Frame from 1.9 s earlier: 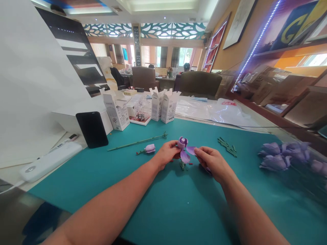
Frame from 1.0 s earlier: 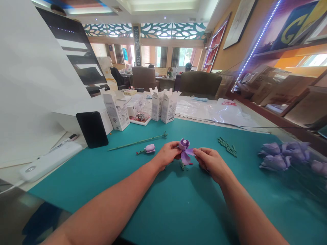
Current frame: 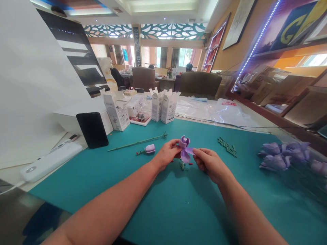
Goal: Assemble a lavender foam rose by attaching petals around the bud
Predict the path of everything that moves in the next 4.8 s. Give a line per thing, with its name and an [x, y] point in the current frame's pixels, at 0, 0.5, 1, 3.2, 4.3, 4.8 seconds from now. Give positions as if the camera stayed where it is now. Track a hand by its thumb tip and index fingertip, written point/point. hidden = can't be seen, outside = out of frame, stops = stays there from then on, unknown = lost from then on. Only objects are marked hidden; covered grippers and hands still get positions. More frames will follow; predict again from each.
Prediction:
lavender foam petal: [190, 151] [188, 151] [188, 149] hidden [179, 161] [177, 154]
lavender foam petal: hidden hidden [210, 168] [191, 156] [191, 158] [189, 154]
left hand: [188, 146]/[186, 142] [185, 147]/[186, 144] [181, 148]/[182, 144] unknown
right hand: [191, 148]/[197, 158] [191, 148]/[193, 159] [216, 165]/[217, 165] [195, 150]/[197, 154] [194, 152]/[195, 155] [191, 153]/[192, 153]

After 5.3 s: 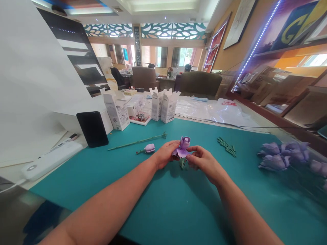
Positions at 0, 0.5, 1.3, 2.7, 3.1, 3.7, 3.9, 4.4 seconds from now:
lavender foam petal: [175, 152] [177, 152] [177, 150] [173, 141] [174, 142] [174, 143] [175, 144] [176, 146]
lavender foam petal: [184, 154] [185, 154] [192, 158] [185, 152] [185, 155] [186, 156] [187, 157] [188, 160]
lavender foam petal: hidden hidden hidden [207, 167] [207, 167] [206, 158] [202, 155] [196, 155]
left hand: [183, 141]/[184, 148] [185, 143]/[186, 149] [178, 137]/[187, 148] [185, 146]/[185, 146] [185, 147]/[187, 147] [186, 148]/[187, 148] [186, 149]/[187, 148] [189, 151]/[189, 151]
right hand: [184, 156]/[186, 152] [182, 155]/[186, 150] [187, 152]/[186, 148] [212, 165]/[212, 165] [212, 167]/[212, 168] [207, 155]/[210, 157] [202, 153]/[201, 152] [194, 152]/[198, 155]

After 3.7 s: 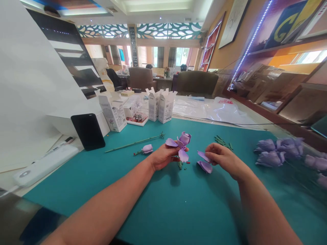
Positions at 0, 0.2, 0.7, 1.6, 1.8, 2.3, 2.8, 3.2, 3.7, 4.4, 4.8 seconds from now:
lavender foam rose: [184, 140] [185, 141] [187, 144] [188, 147] [188, 147] [186, 143] [187, 146] [185, 142] [184, 141] [186, 142] [188, 146]
lavender foam petal: [172, 143] [172, 144] [173, 146] [174, 149] [174, 149] [173, 145] [174, 146] [172, 140] [172, 138] [173, 139] [175, 141]
lavender foam petal: [183, 156] [185, 157] [186, 160] [187, 163] [187, 163] [185, 159] [185, 161] [181, 155] [178, 153] [178, 155] [179, 156]
lavender foam petal: [204, 157] [199, 154] [194, 154] [193, 156] [193, 155] [193, 152] [194, 152] [192, 147] [191, 146] [192, 149] hidden
lavender foam petal: [206, 167] [206, 167] [206, 167] [206, 167] [206, 167] [206, 167] [206, 167] [206, 167] [205, 166] [207, 158] [202, 148]
left hand: [183, 148]/[185, 147] [184, 149]/[185, 148] [186, 151]/[186, 150] [188, 154]/[189, 148] [187, 155]/[189, 148] [186, 150]/[188, 147] [186, 152]/[189, 148] [182, 146]/[183, 145] [180, 146]/[181, 145] [181, 147]/[182, 147] [183, 150]/[184, 149]
right hand: [204, 154]/[207, 155] [199, 152]/[199, 151] [192, 152]/[196, 154] [192, 154]/[196, 155] [192, 154]/[195, 155] [195, 150]/[196, 149] [195, 148]/[196, 149] [202, 151]/[204, 152] [209, 166]/[210, 168] [209, 158]/[213, 161] [206, 149]/[201, 149]

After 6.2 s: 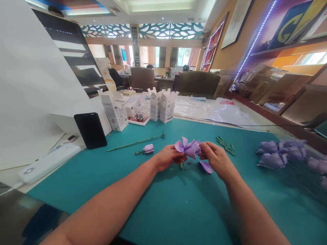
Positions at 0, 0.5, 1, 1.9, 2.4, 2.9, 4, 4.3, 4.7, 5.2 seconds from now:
lavender foam rose: [191, 148] [183, 136] [183, 136] [184, 138] [186, 139] [186, 139] [182, 135] [184, 136] [185, 138] [186, 140]
lavender foam petal: [200, 150] [198, 147] [183, 155] [183, 154] [184, 154] [184, 154] [182, 151] [182, 153] [182, 154] [184, 157]
lavender foam petal: [207, 167] [207, 167] hidden hidden hidden hidden [207, 166] [208, 163] [199, 153] [194, 153]
left hand: [187, 153]/[185, 155] [178, 143]/[177, 145] [179, 144]/[178, 144] [181, 145]/[180, 146] [182, 147]/[181, 146] [182, 146]/[182, 147] [179, 142]/[179, 143] [179, 143]/[181, 145] [180, 145]/[182, 147] [182, 147]/[183, 147]
right hand: [200, 143]/[198, 150] [196, 148]/[195, 146] [182, 155]/[184, 161] [182, 155]/[184, 161] [183, 155]/[183, 160] [184, 155]/[184, 159] [211, 167]/[212, 168] [211, 162]/[212, 164] [200, 152]/[201, 150] [194, 150]/[200, 150]

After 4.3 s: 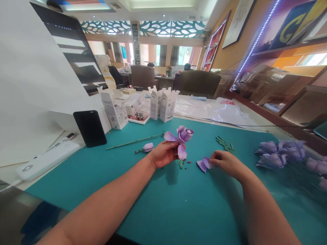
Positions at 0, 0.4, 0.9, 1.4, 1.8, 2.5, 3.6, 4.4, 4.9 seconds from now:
lavender foam rose: [184, 135] [185, 137] [186, 140] [187, 141] [188, 143] [190, 146] [185, 136] [192, 147] [183, 136]
lavender foam petal: [182, 152] [182, 153] [183, 156] [184, 157] [185, 158] [186, 160] [181, 152] [183, 169] [178, 154]
lavender foam petal: [207, 163] [199, 153] [194, 152] [193, 152] [193, 152] [194, 154] [192, 145] [200, 165] [192, 148]
left hand: [179, 142]/[181, 144] [180, 144]/[182, 146] [182, 146]/[183, 147] [183, 148]/[183, 148] [183, 148]/[183, 149] [185, 149]/[183, 152] [180, 143]/[181, 145] [183, 150]/[188, 160] [178, 142]/[181, 145]
right hand: [210, 161]/[211, 164] [200, 151]/[201, 150] [194, 149]/[200, 149] [193, 149]/[199, 149] [193, 150]/[199, 149] [193, 150]/[200, 150] [192, 145]/[193, 148] [179, 162]/[181, 164] [200, 150]/[200, 149]

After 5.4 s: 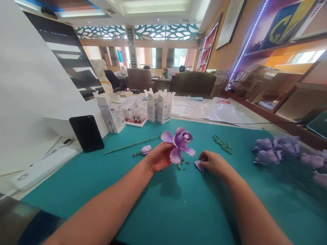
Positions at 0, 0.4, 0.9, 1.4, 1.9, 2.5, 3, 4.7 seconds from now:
lavender foam rose: [182, 140] [180, 141] [180, 143] [181, 143] [181, 143] [179, 144] stops
lavender foam petal: [199, 165] [199, 160] [197, 151] [194, 149] [192, 149] [189, 150] [186, 151] [184, 151]
right hand: [201, 163]/[200, 161] [202, 159]/[197, 157] [196, 150]/[202, 153] [196, 146]/[201, 151] [195, 146]/[195, 145] [191, 148]/[192, 148] [187, 149]/[189, 149] [186, 149]/[189, 148]

